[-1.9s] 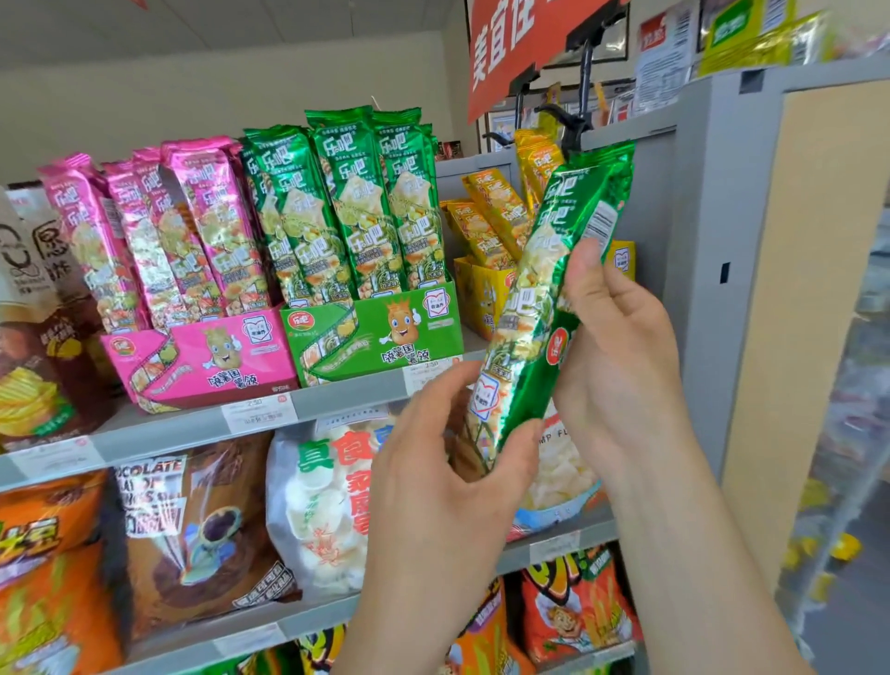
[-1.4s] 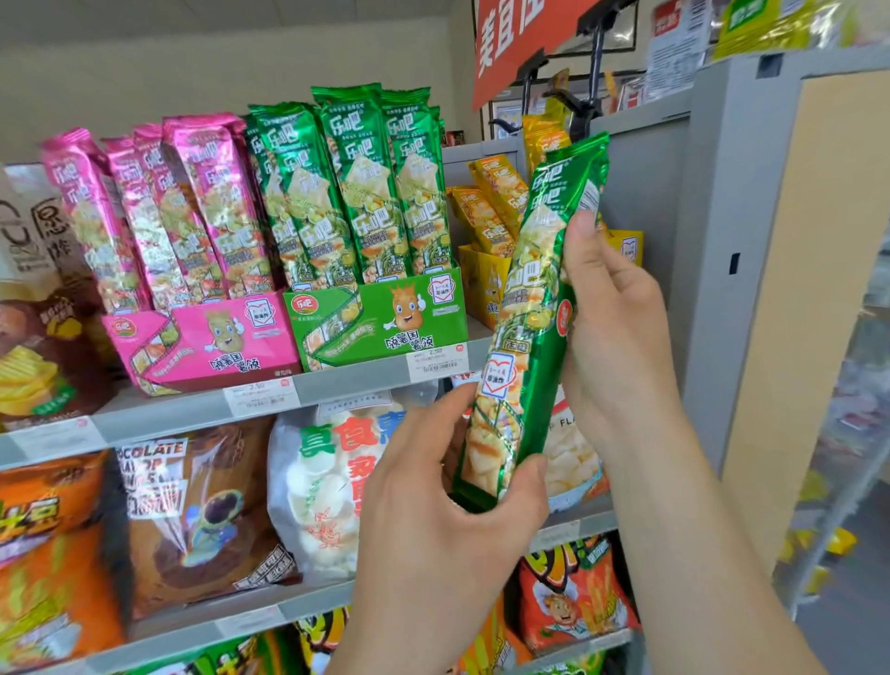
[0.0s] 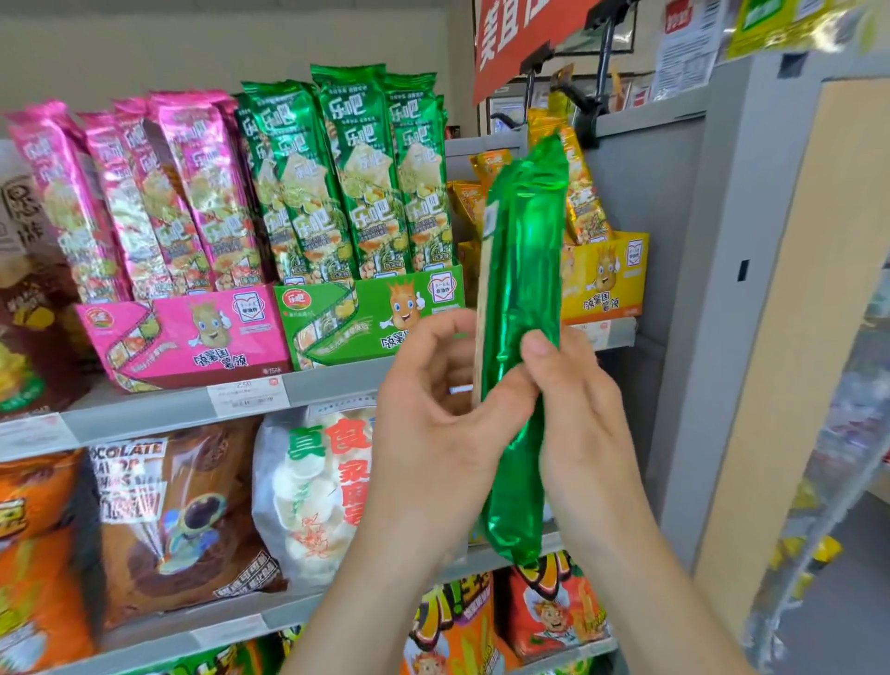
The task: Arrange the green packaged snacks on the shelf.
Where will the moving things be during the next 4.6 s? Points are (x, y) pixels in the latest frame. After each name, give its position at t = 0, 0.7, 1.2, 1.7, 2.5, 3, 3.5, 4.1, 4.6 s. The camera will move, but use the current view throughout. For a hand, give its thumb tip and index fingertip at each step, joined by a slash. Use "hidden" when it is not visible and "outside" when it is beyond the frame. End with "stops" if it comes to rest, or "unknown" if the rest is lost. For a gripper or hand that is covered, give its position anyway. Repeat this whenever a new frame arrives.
green snack packet: (521, 348) (642, 21) (473, 66) (454, 165) hidden hidden hidden hidden hidden
green snack packet: hidden hidden hidden hidden (431, 175) (622, 6) (600, 268) (628, 352) (592, 292)
left hand: (534, 366)/(513, 326) (477, 93)/(464, 34) (450, 115)/(461, 82) (465, 87)/outside (435, 117)/(423, 75) (452, 118)/(416, 95) (473, 95)/(460, 41) (622, 233)/(636, 195) (582, 190)/(519, 151)
right hand: (523, 338)/(480, 324) (573, 106)/(589, 62) (461, 63)/(468, 46) (428, 176)/(459, 207) (426, 122)/(420, 98) outside (582, 130)/(592, 54) (609, 340)/(578, 216) (636, 323)/(607, 328)

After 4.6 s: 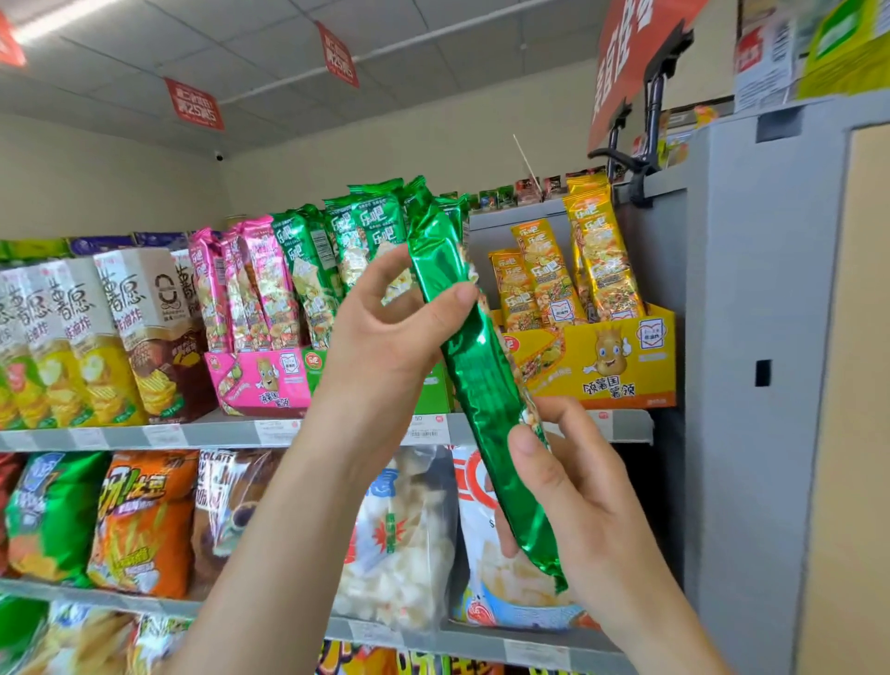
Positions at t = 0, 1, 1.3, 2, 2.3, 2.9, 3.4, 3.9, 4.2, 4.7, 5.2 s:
green snack packet: (484, 390) (481, 308) (496, 299) (482, 320) (478, 300) (506, 301) (544, 279) (518, 149) (502, 95) (440, 228) (451, 244)
left hand: (470, 290)/(442, 249) (488, 311)/(481, 288) (549, 381)/(532, 351) (533, 386)/(515, 354) (510, 375)/(510, 346) (546, 388)/(542, 359) (546, 396)/(503, 311) (504, 313)/(475, 229) (427, 192)/(410, 162) (418, 204)/(405, 182) (437, 205)/(454, 182)
right hand: (508, 431)/(500, 428) (513, 445)/(491, 434) (489, 468)/(506, 411) (489, 483)/(517, 389) (510, 457)/(540, 384) (540, 455)/(531, 442) (537, 223)/(621, 125) (548, 17)/outside outside (431, 169)/(438, 155) (436, 165)/(440, 212)

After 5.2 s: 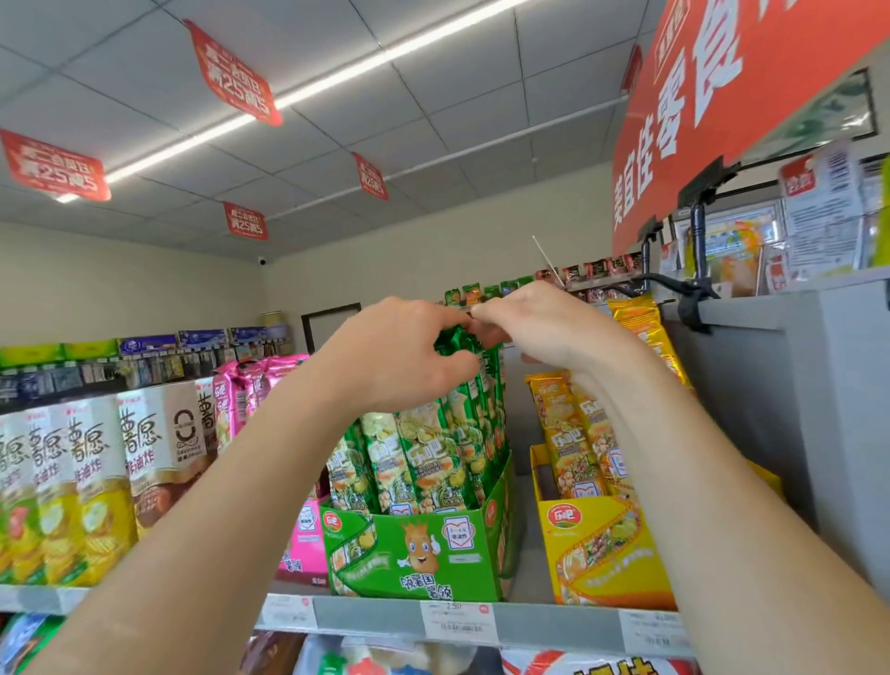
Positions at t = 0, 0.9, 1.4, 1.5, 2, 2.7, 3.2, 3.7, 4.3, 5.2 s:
green snack packet: hidden (514, 227) (605, 501) (624, 569) outside outside outside (487, 550) (463, 540) (500, 537)
left hand: (473, 346)/(489, 318) (462, 341)/(466, 322) (558, 460)/(576, 420) (619, 560)/(625, 490) (540, 547)/(537, 548) (525, 467)/(531, 502) outside/(633, 667) (532, 555)/(524, 530) (530, 639)/(548, 649) outside/(567, 610)
right hand: (470, 302)/(475, 348) (534, 151)/(530, 110) (655, 321)/(596, 292) (656, 382)/(599, 362) outside/(495, 598) outside outside outside outside outside

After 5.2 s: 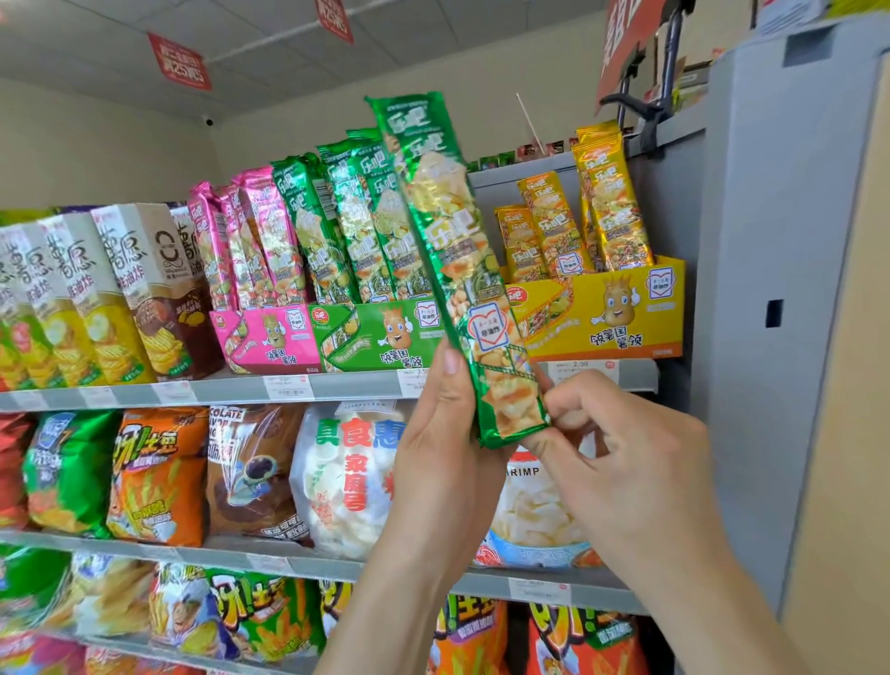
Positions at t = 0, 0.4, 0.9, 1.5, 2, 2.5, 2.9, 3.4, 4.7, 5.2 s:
green snack packet: (459, 271) (540, 290) (544, 257) (528, 95) (506, 96) (453, 220) hidden hidden hidden hidden
green snack packet: hidden hidden hidden hidden hidden hidden hidden (368, 235) (243, 254) (239, 334)
left hand: (464, 348)/(506, 329) (480, 373)/(521, 347) (516, 398)/(500, 333) (433, 237)/(430, 190) (456, 162)/(456, 138) (449, 162)/(448, 136) (386, 208)/(439, 124) (413, 197)/(403, 95) (155, 106)/(123, 108) (143, 192)/(184, 201)
right hand: (515, 428)/(547, 415) (494, 417)/(528, 295) (531, 228)/(625, 105) (537, 12)/outside (508, 48)/outside (448, 152)/(439, 163) (450, 77)/(455, 154) (395, 144)/(413, 130) (314, 318)/(311, 285) (298, 366)/(315, 399)

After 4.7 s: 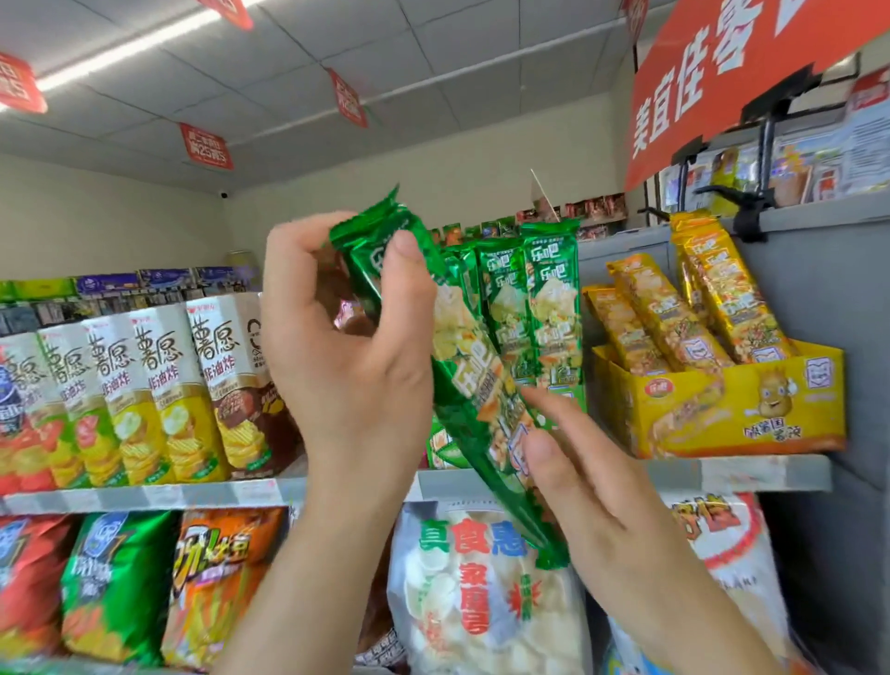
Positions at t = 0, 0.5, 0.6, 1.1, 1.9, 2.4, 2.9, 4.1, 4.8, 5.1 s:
green snack packet: (459, 376) (436, 458) (442, 457) (391, 460) (407, 426) (497, 410) (486, 431) (458, 473) (487, 325) (475, 245)
left hand: (398, 234)/(380, 239) (370, 317)/(372, 314) (407, 344)/(381, 307) (386, 383)/(337, 320) (458, 488)/(454, 445) (501, 576)/(492, 521) (469, 565)/(507, 571) (442, 329)/(450, 311) (515, 256)/(470, 181) (500, 184)/(451, 116)
right hand: (524, 440)/(491, 396) (512, 497)/(486, 520) (499, 497)/(478, 503) (442, 532)/(397, 529) (453, 511)/(445, 458) (464, 418)/(469, 414) (478, 432)/(480, 421) (482, 538)/(489, 466) (519, 460)/(515, 376) (586, 224)/(582, 160)

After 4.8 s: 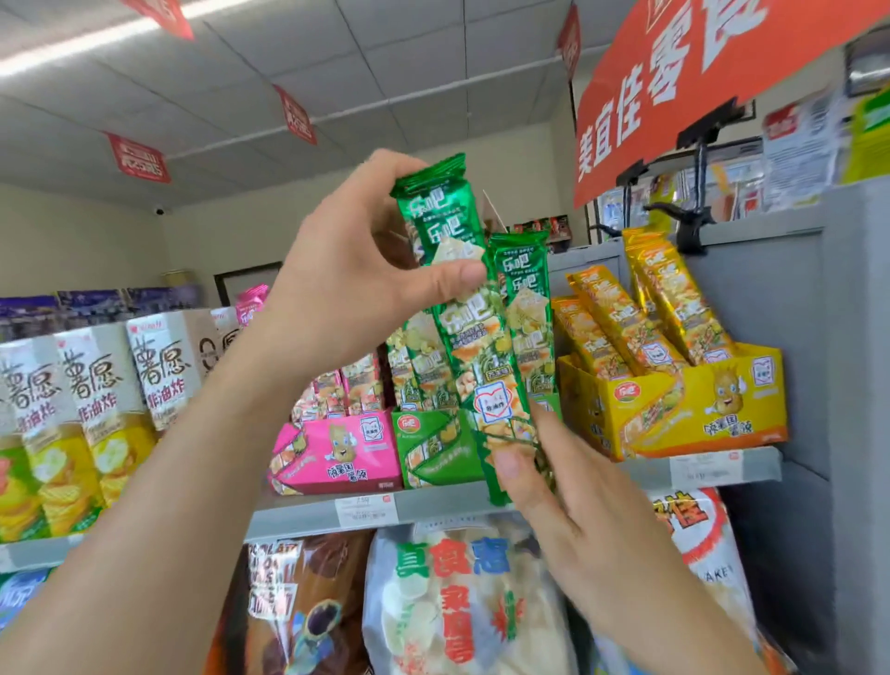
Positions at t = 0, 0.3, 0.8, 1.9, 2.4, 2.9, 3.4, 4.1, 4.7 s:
green snack packet: (473, 331) (457, 252) (476, 331) stops
green snack packet: hidden hidden hidden (457, 229) (331, 134) (332, 331) (309, 437) (258, 495) (301, 477)
left hand: (501, 261)/(451, 188) (479, 193)/(428, 126) (494, 278)/(463, 239) (443, 174)/(437, 183) (131, 106)/(140, 121) (184, 248)/(249, 260) (305, 388)/(300, 404) (273, 484)/(305, 492) (351, 511)/(326, 454)
right hand: (511, 466)/(496, 384) (561, 233)/(552, 173) (506, 265)/(485, 238) (492, 263)/(469, 246) (463, 254)/(481, 176) (435, 367)/(447, 379) (394, 486)/(404, 499) (289, 630)/(294, 562) (367, 643)/(381, 570)

